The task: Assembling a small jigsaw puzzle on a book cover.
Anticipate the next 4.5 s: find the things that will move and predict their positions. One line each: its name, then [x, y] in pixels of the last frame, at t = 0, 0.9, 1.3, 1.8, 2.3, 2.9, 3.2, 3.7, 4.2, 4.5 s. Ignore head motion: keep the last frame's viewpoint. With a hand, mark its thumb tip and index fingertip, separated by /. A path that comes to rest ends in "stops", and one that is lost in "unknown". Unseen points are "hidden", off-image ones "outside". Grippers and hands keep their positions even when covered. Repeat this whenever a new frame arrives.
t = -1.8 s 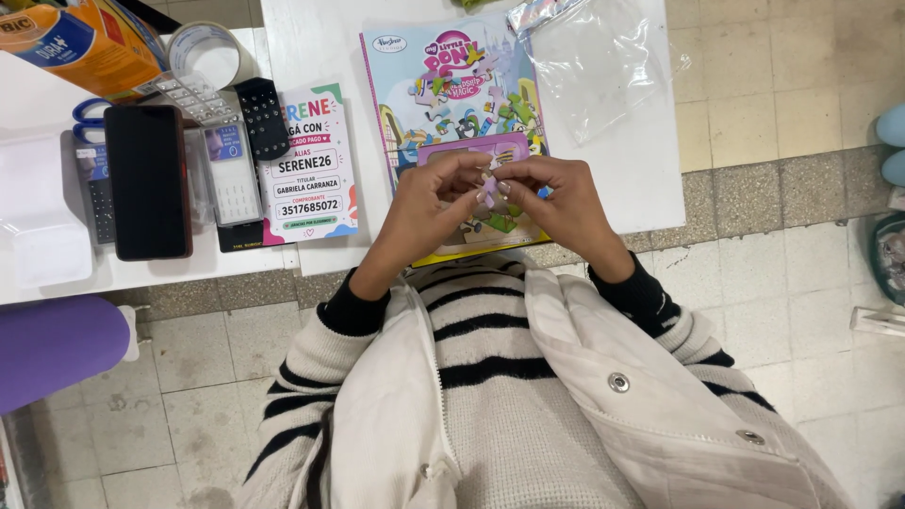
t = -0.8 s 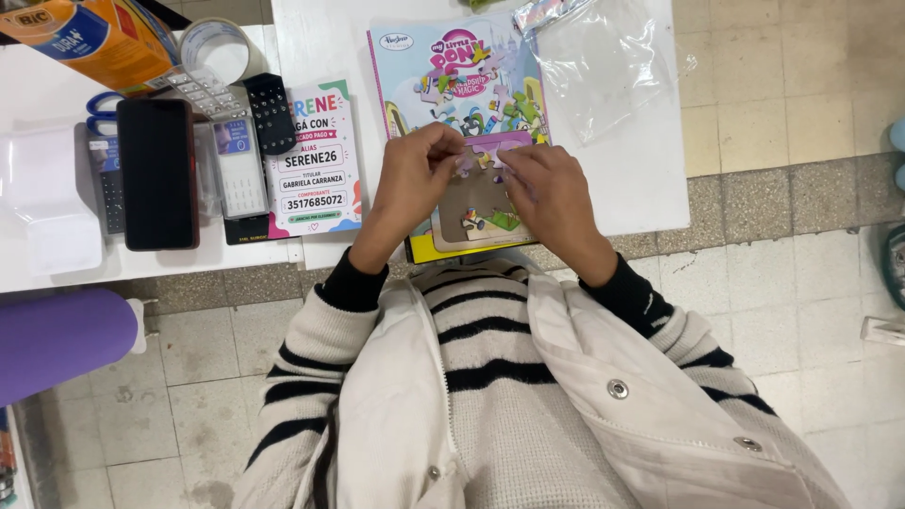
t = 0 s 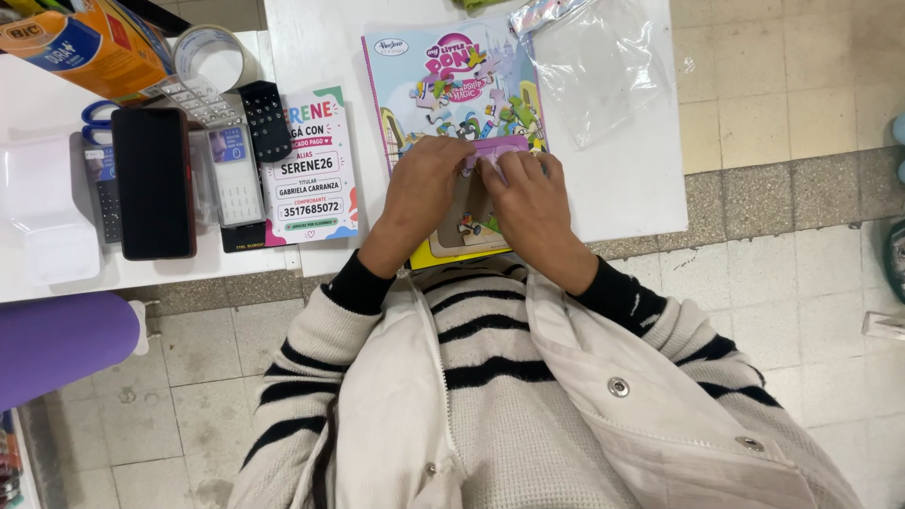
white and pale blue puzzle piece: hidden hidden hidden hidden [447, 124] [462, 137] [485, 180] [491, 206] [476, 209] [474, 198]
left hand: [456, 162]/[468, 150] [457, 197]/[462, 175] [456, 214]/[459, 176] [439, 187]/[447, 157] [425, 136]/[434, 121] [453, 143]/[455, 118] [472, 187]/[481, 154] [467, 208]/[477, 174] [464, 196]/[466, 161] [462, 195]/[459, 187]
right hand: [500, 190]/[484, 161] [498, 210]/[482, 178] [481, 249]/[481, 199] [508, 193]/[502, 160] [457, 142]/[458, 113] [473, 133]/[471, 112] [496, 173]/[490, 162] [511, 195]/[502, 187] [490, 214]/[494, 211] [490, 189]/[494, 188]

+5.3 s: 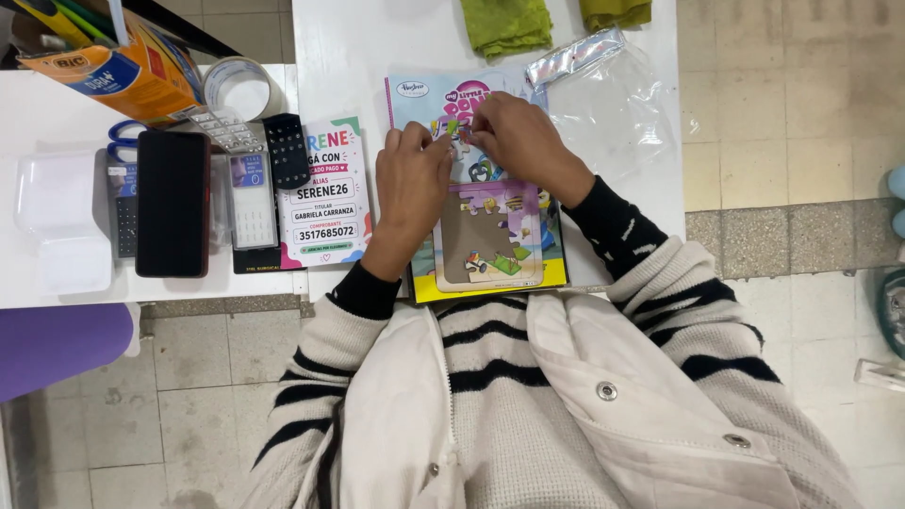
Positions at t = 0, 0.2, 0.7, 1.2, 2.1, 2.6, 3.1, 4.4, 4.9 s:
green and blue puzzle piece: [461, 130] [464, 135] [495, 170] [493, 221] [487, 233] [486, 235] [460, 261] [483, 237] [489, 232]
left hand: [451, 155]/[450, 142] [448, 156]/[447, 143] [484, 182]/[483, 169] [473, 227]/[488, 204] [470, 228]/[474, 218] [475, 236]/[477, 221] [438, 256]/[442, 247] [473, 243]/[467, 234] [478, 228]/[475, 216]
right hand: [470, 140]/[483, 130] [482, 144]/[495, 142] [510, 182]/[517, 171] [522, 227]/[515, 214] [510, 237]/[503, 227] [500, 244]/[489, 207] [484, 258]/[474, 244] [501, 237]/[496, 229] [500, 235]/[496, 221]

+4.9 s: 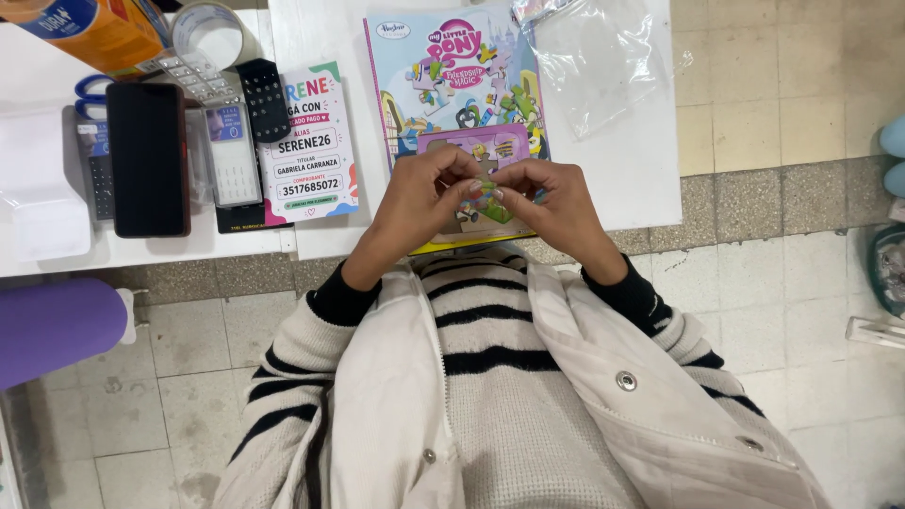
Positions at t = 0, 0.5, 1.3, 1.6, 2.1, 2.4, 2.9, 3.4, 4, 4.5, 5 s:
green and blue puzzle piece: [488, 189] [485, 149] [458, 103] [454, 107] [447, 113] stops
lilac and yellow puzzle piece: [485, 55] [485, 55] [496, 76] [485, 96] [517, 182] [515, 196] [505, 195] [484, 195] [515, 179] [498, 186] [481, 185]
left hand: [476, 185]/[473, 173] [475, 148]/[474, 138] [463, 117]/[457, 98] [488, 120]/[476, 87] [487, 201]/[504, 183] [500, 204]/[509, 191] [486, 199]/[488, 186] [479, 204]/[476, 190] [454, 187]/[458, 169] [454, 198]/[469, 164] [467, 205]/[479, 163]
right hand: [499, 194]/[495, 179] [499, 151]/[491, 137] [495, 104]/[507, 68] [503, 96]/[506, 89] [536, 188]/[528, 170] [529, 218]/[523, 195] [524, 214]/[521, 190] [502, 200]/[489, 183] [527, 174]/[513, 150] [512, 192]/[504, 171] [519, 184]/[505, 159]

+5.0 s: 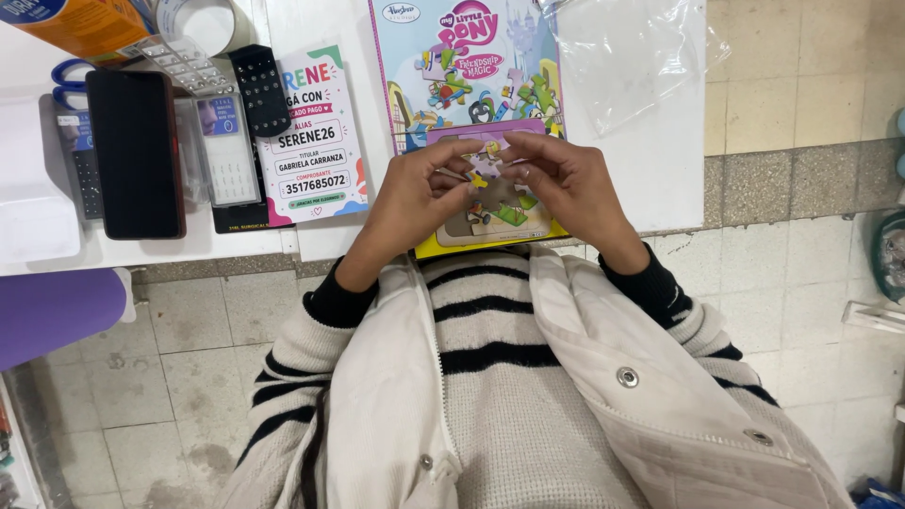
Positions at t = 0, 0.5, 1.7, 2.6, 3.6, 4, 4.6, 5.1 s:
lilac and yellow puzzle piece: [482, 170] [532, 145] [492, 171] stops
right hand: [522, 167]/[508, 139] [545, 150]/[539, 137] [499, 169]/[503, 162] [501, 176]/[503, 169] [498, 194]/[501, 169] [495, 183]/[502, 175] [488, 190]/[501, 169] [492, 190]/[505, 181]

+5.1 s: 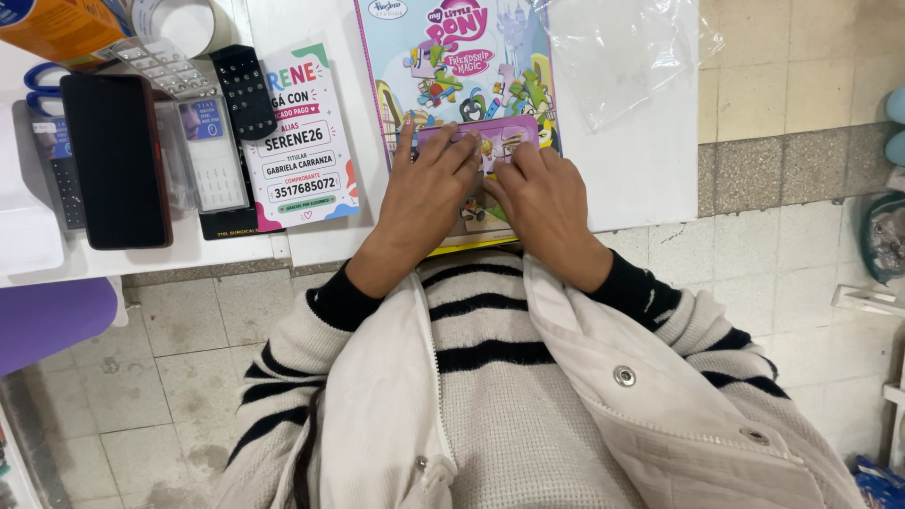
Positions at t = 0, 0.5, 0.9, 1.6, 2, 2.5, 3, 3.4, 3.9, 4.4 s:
green and blue puzzle piece: [440, 88] [440, 88] [440, 88] [440, 88] [440, 88] [440, 88] [440, 88] [440, 88] [436, 97] [465, 115]
left hand: [465, 180]/[473, 153] [463, 190]/[477, 149] [471, 194]/[484, 153] [457, 189]/[479, 150] [459, 194]/[478, 166] [467, 197]/[480, 169] [466, 195]/[482, 166] [454, 172]/[471, 137] [422, 136]/[425, 108] [439, 128]/[441, 98]
right hand: [489, 186]/[502, 176] [498, 207]/[499, 166] [504, 182]/[505, 148] [499, 177]/[496, 153] [506, 178]/[498, 155] [510, 179]/[500, 152] [508, 200]/[499, 162] [504, 143]/[485, 120] [455, 110]/[464, 81] [480, 126]/[479, 111]

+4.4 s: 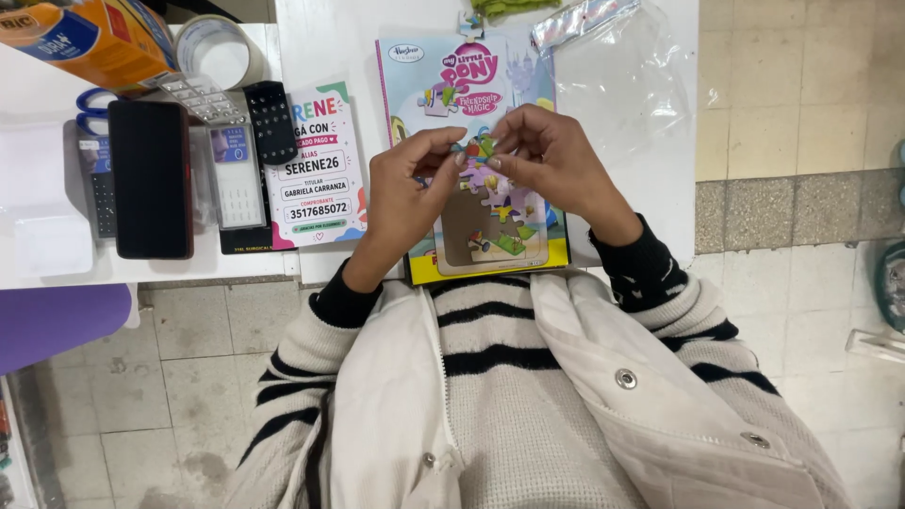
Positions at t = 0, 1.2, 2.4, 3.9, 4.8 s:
green and blue puzzle piece: [482, 147] [482, 187] [498, 193] [499, 201] [494, 207]
left hand: [457, 158]/[460, 132] [474, 198]/[472, 175] [490, 203]/[483, 173] [492, 211]/[481, 196] [470, 208]/[485, 195]
right hand: [494, 158]/[494, 144] [510, 183]/[501, 169] [513, 200]/[505, 176] [516, 193]/[508, 171] [508, 209]/[502, 195]

